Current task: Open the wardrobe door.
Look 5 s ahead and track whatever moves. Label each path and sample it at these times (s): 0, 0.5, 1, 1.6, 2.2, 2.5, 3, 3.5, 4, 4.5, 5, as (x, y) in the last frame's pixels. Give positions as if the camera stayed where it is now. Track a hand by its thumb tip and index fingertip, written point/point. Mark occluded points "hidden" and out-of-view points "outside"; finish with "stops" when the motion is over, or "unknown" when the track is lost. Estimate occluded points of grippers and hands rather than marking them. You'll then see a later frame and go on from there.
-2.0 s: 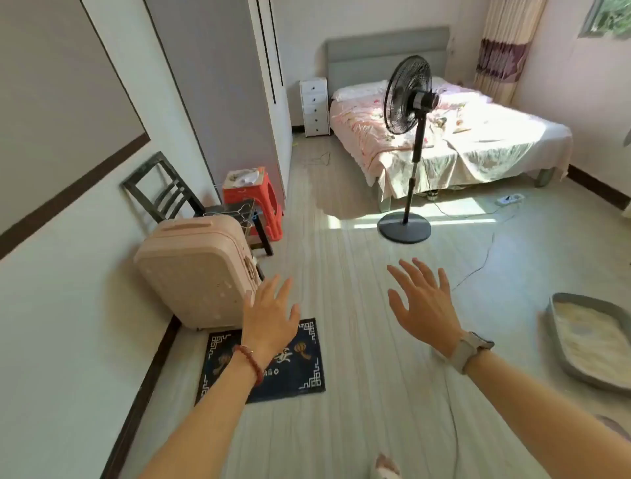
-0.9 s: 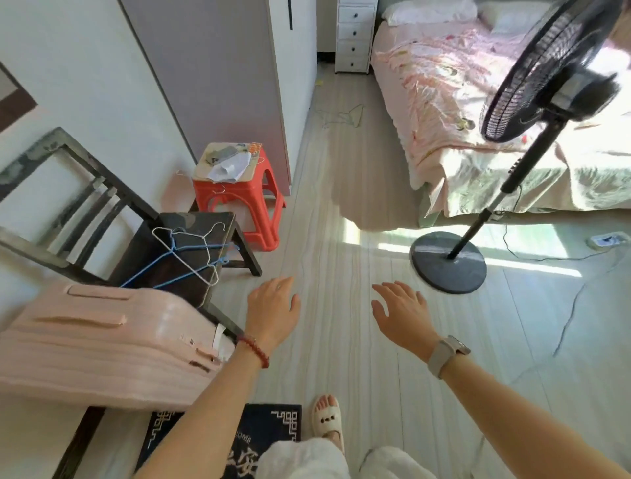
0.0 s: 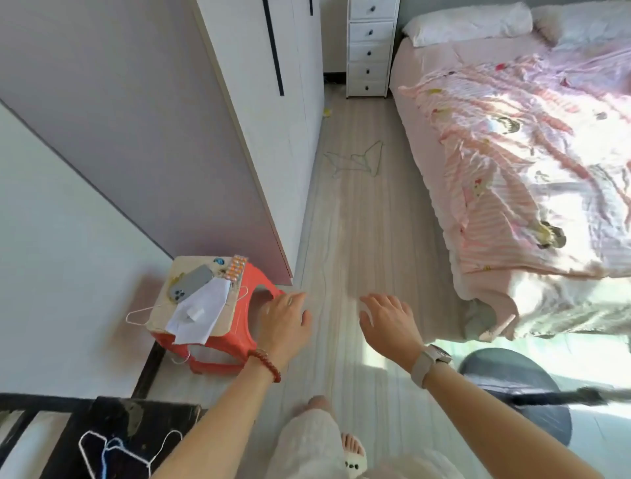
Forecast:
wardrobe door with long black handle: (252, 123) (252, 123) (252, 123) (252, 123) (252, 123) (49, 52) outside (290, 6) (316, 5) outside outside
plain wardrobe door without handle: (290, 104) (290, 104) (290, 104) (290, 104) (290, 104) (290, 104) (290, 104) (290, 104) (290, 104) (290, 104) outside
left hand: (303, 308)/(306, 300) (324, 151)/(324, 151) (353, 99)/(352, 100) (324, 50)/(319, 51) outside outside outside outside outside outside outside
right hand: (360, 309)/(360, 293) (366, 160)/(364, 161) (389, 100)/(386, 106) (351, 46)/(347, 48) outside outside outside (386, 2)/outside (400, 38)/(396, 18) outside outside

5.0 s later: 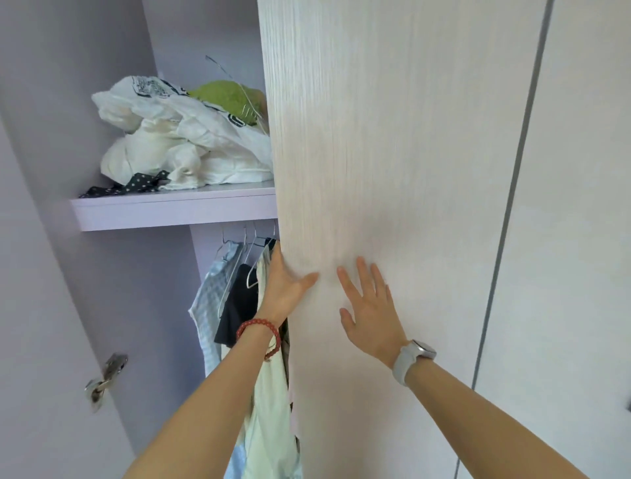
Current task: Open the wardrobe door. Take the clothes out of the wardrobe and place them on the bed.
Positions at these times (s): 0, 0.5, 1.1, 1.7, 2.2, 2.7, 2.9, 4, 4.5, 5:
plain wardrobe door without handle: (389, 227) (411, 297) (572, 342) outside stops
blue crochet-pattern top with white sleeves on a hanger: hidden hidden (429, 337) (429, 337) (429, 337) (429, 337) (416, 313) (396, 299) (396, 317) (451, 467)
left hand: (322, 270)/(294, 237) (315, 363)/(326, 301) outside (606, 393)/outside (414, 300)/(425, 287) (418, 277)/(422, 271) (396, 279)/(398, 273) (352, 275)/(342, 277) (353, 279)/(354, 277) (450, 360)/(467, 359)
right hand: (342, 305)/(342, 264) (354, 383)/(366, 338) outside outside (475, 330)/(472, 306) (434, 277)/(437, 264) (419, 275)/(422, 265) (418, 252)/(422, 260) (423, 294)/(428, 300) outside

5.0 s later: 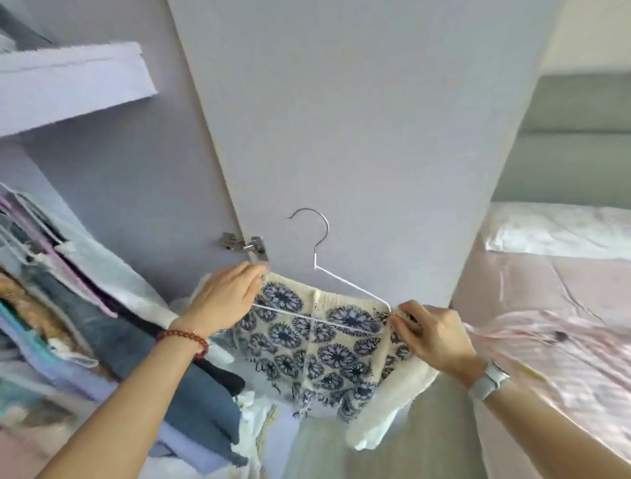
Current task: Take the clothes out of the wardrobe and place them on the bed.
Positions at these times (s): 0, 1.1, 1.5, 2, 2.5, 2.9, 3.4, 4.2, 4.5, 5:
blue crochet-pattern top with white sleeves on a hanger: (320, 351) outside hidden outside outside stops
white T-shirt with pink print on a hanger: (108, 277) (108, 277) (108, 277) (108, 277) (108, 277) (108, 277) (108, 277) (162, 286) (166, 270) (289, 373)

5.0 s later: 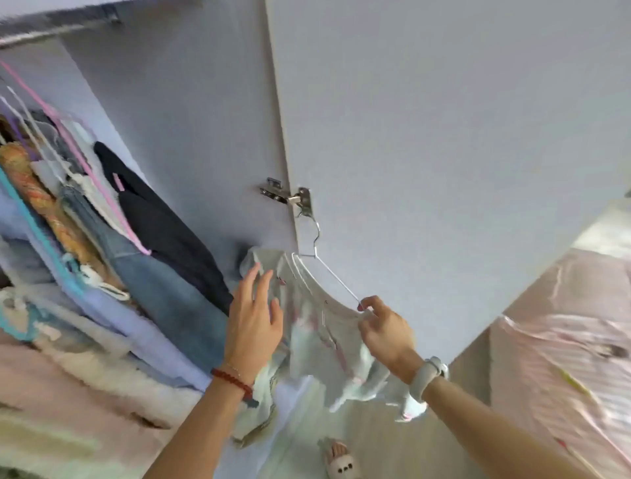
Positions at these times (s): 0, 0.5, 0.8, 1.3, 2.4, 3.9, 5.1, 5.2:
white T-shirt with pink print on a hanger: (320, 341) (475, 464) outside outside outside stops
black trousers on a pink hanger: (168, 232) (168, 232) (168, 232) (168, 232) (168, 232) (207, 232) outside outside
left hand: (270, 301)/(267, 275) (533, 432)/(536, 401) outside outside (398, 422)/(403, 393) (116, 255)/(110, 235) (569, 434)/(568, 438) outside
right hand: (364, 314)/(356, 306) outside outside unknown

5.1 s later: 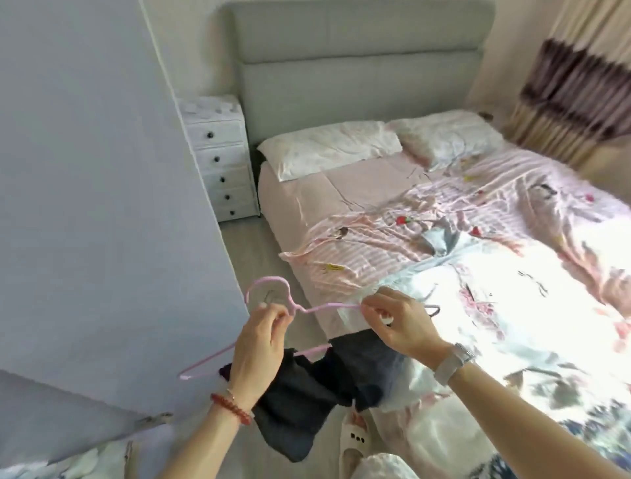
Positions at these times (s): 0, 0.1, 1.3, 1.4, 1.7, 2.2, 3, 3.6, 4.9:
black trousers on a pink hanger: (311, 385) (337, 365) (314, 184) (330, 175) (367, 210) (360, 244) (348, 228) stops
left hand: (286, 315)/(288, 318) (328, 290)/(326, 292) (366, 94)/(364, 95) (384, 87)/(382, 88) (394, 146)/(393, 137) (374, 215)/(370, 207) (302, 265)/(298, 258) outside unknown
right hand: (360, 305)/(359, 310) (388, 293)/(384, 287) (391, 121)/(388, 122) (406, 115)/(403, 117) (430, 145)/(427, 149) (429, 205)/(438, 193) (328, 252)/(322, 252) (58, 410)/(29, 409) outside

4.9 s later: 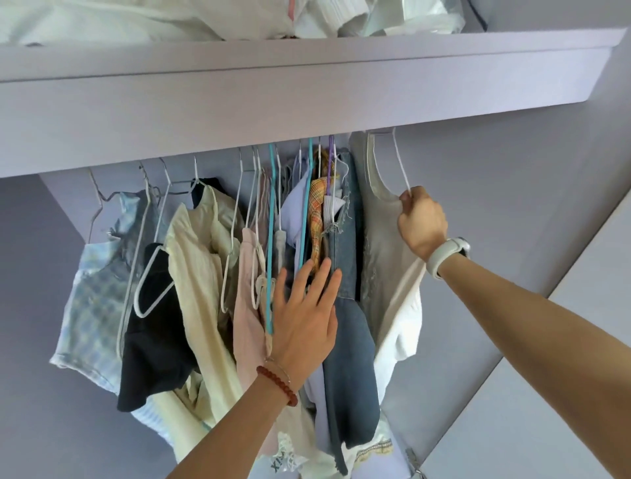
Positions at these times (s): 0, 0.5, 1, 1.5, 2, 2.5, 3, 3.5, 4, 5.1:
white T-shirt with silver lettering on a hanger: (389, 277) (433, 372) outside hidden hidden hidden hidden hidden hidden hidden
blue denim garment on a hanger: (350, 341) (350, 341) (350, 341) (350, 341) (350, 341) (350, 341) (350, 341) (350, 341) (350, 341) (383, 336)
left hand: (328, 305)/(333, 270) (393, 320)/(398, 283) outside unknown
right hand: (409, 198)/(405, 199) (474, 328)/(470, 330) outside unknown

